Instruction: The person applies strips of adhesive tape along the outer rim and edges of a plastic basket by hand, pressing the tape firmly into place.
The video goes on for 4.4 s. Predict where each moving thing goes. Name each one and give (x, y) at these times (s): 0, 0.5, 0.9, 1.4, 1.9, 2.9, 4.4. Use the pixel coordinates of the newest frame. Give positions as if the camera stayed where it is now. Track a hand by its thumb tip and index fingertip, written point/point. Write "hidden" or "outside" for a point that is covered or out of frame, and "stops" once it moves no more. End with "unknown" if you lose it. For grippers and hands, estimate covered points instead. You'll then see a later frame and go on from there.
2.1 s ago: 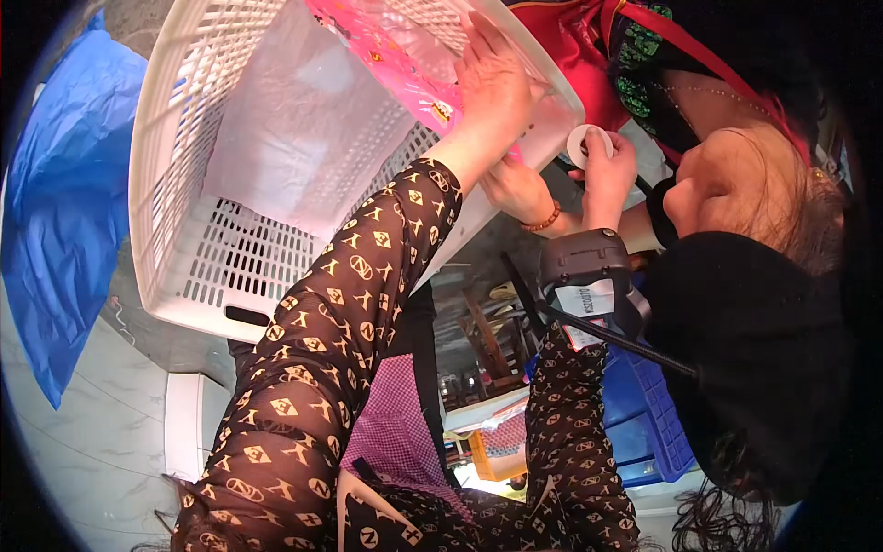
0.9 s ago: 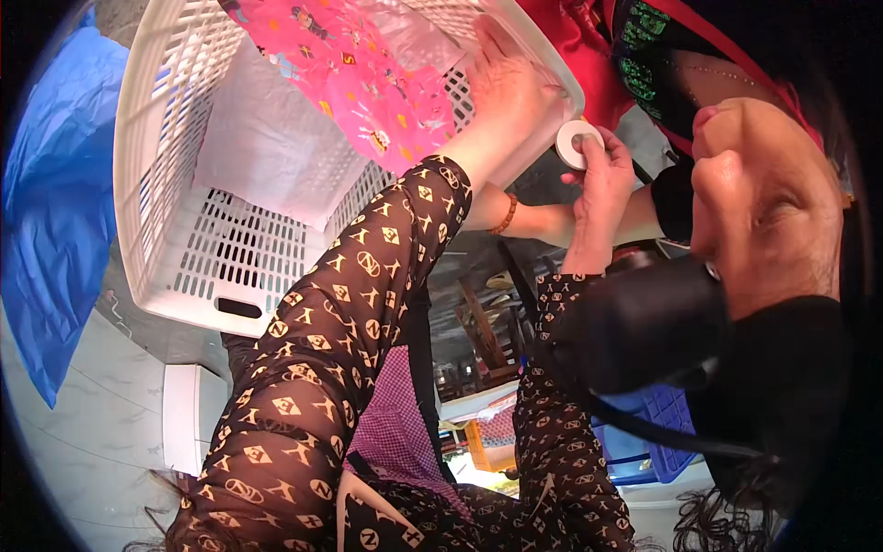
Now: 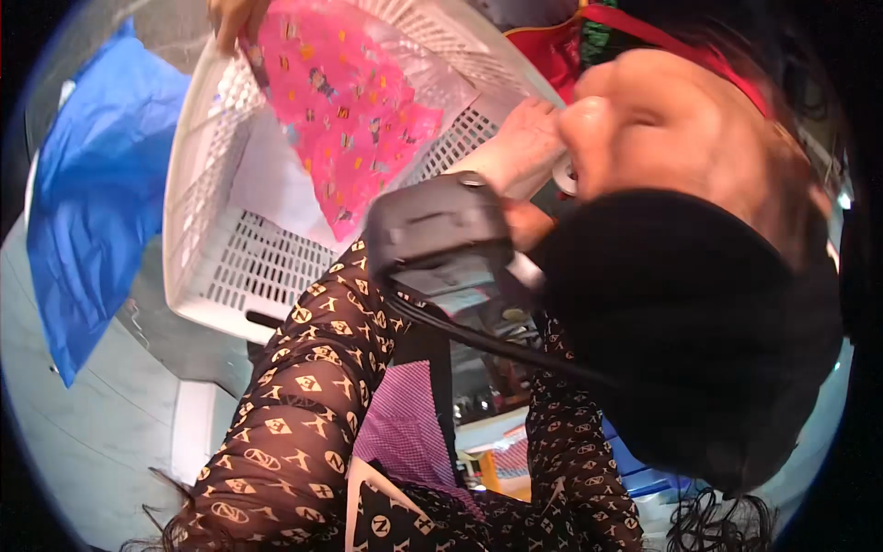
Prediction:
white tape roll: (566, 175) hidden hidden hidden (560, 228) (532, 264) (521, 276)
left hand: (558, 149)/(569, 132) (575, 141)/(576, 137) (580, 145)/(579, 143) (582, 149)/(582, 143) (571, 151)/(579, 150) (562, 164)/(576, 160) (555, 163)/(561, 144)
right hand: (561, 158)/(560, 157) (588, 158)/(587, 159) (567, 157)/(569, 159) (582, 155)/(577, 153) (582, 208)/(574, 211) (547, 239)/(543, 244) (533, 250)/(531, 256)

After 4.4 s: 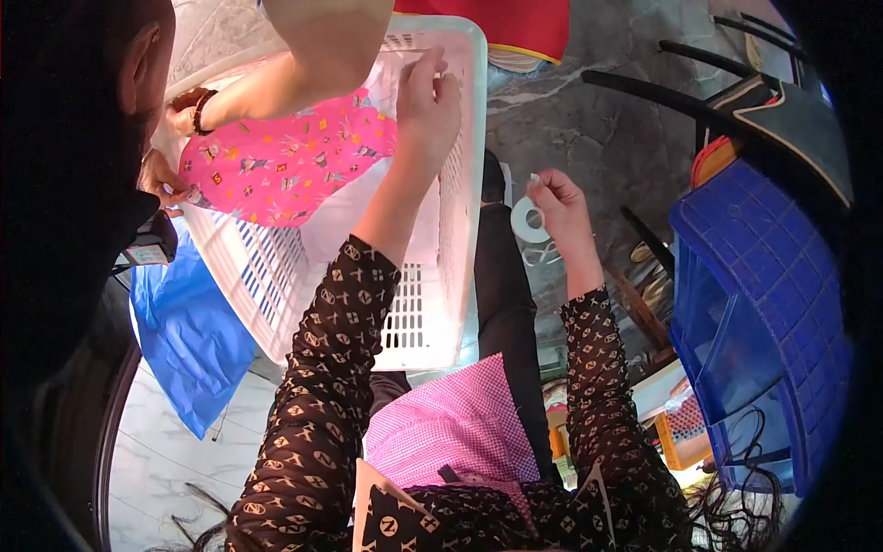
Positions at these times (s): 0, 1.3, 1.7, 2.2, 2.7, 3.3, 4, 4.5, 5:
white tape roll: (533, 219) (336, 357) (322, 394) (380, 421) (401, 405) hidden hidden hidden hidden
left hand: (451, 76)/(444, 52) (342, 361)/(334, 339) (319, 398)/(316, 383) (382, 423)/(376, 412) (404, 411)/(396, 397) (407, 340)/(394, 327) (435, 311)/(425, 295) (446, 311)/(442, 294) (449, 311)/(450, 289)
right hand: (531, 181)/(531, 189) (324, 332)/(328, 328) (312, 366)/(318, 359) (439, 257)/(447, 257) (457, 218)/(466, 219) (442, 93)/(461, 81) (473, 49)/(491, 35) (474, 57)/(497, 38) (483, 55)/(498, 37)

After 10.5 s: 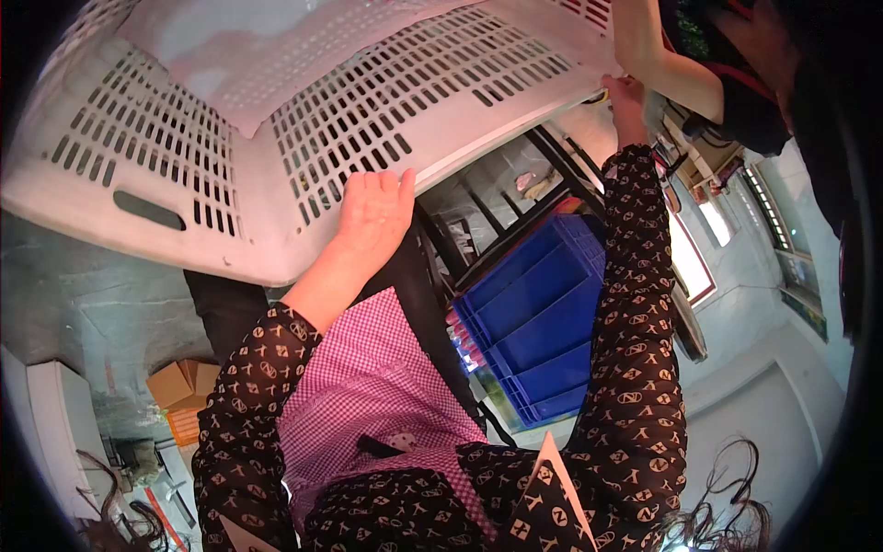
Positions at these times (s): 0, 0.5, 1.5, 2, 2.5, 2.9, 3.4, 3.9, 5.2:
white tape roll: hidden hidden (304, 265) (282, 295) (269, 302) (268, 302) (266, 301) hidden hidden
left hand: (390, 200)/(404, 174) (385, 195)/(392, 168) (301, 265)/(291, 240) (277, 298)/(266, 285) (266, 308)/(254, 298) (267, 308)/(256, 299) (269, 311)/(278, 283) (270, 309)/(280, 278) (273, 301)/(281, 274)
right hand: (597, 71)/(613, 74) (428, 175)/(412, 167) (417, 185)/(399, 185) (385, 214)/(363, 214) (327, 257)/(305, 259) (303, 257)/(292, 254) (300, 250)/(299, 246) stops

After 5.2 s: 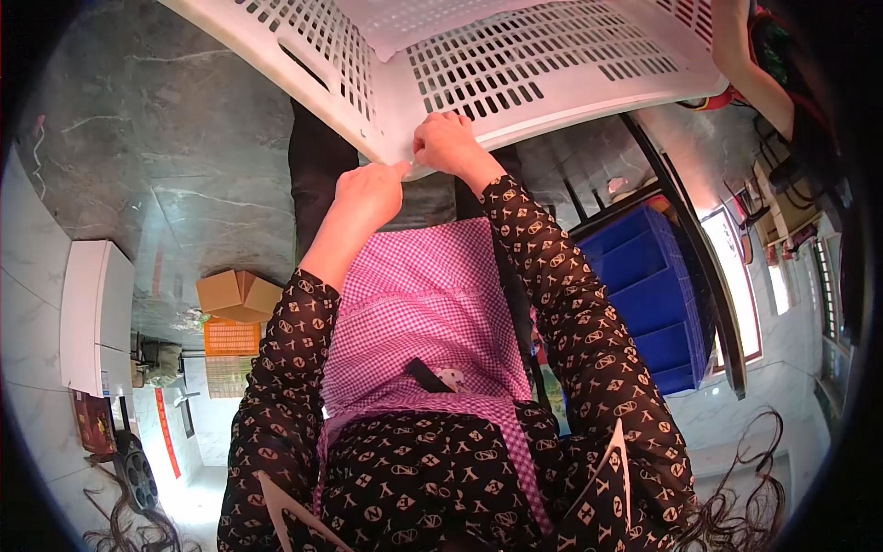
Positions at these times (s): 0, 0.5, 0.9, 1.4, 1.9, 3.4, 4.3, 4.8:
white tape roll: hidden hidden (386, 215) (389, 209) (388, 208) (330, 229) (335, 317) (286, 282)
left hand: (391, 186)/(403, 168) (404, 177)/(392, 177) (400, 173)/(386, 180) (392, 170)/(387, 175) (394, 171)/(387, 172) (331, 191)/(333, 194) (362, 335)/(344, 295) (452, 404)/(519, 344)
right hand: (422, 154)/(420, 151) (423, 156)/(418, 154) (421, 156)/(417, 156) (419, 156)/(420, 147) (421, 154)/(422, 150) (445, 154)/(430, 152) (400, 298)/(396, 294) (518, 329)/(507, 330)

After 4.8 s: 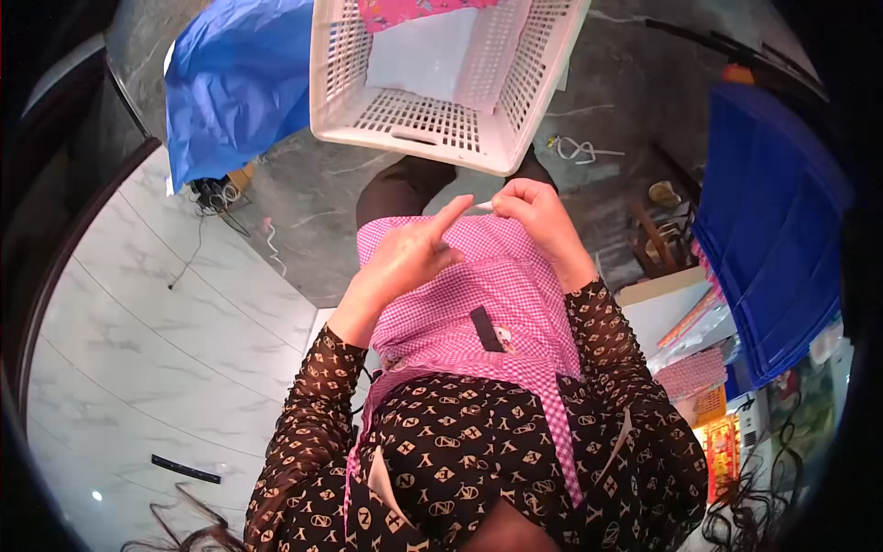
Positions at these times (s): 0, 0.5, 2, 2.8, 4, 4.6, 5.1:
white tape roll: (372, 207) (340, 188) hidden hidden hidden hidden hidden
left hand: (456, 259)/(468, 197) (335, 199)/(337, 187) (333, 122)/(354, 112) (336, 135)/(363, 131) (334, 132)/(359, 129) stops
right hand: (500, 201)/(497, 206) (416, 186)/(413, 189) (508, 171)/(505, 182) (503, 164)/(509, 171) (516, 165)/(518, 168) (512, 166)/(511, 166) (508, 164)/(505, 164)

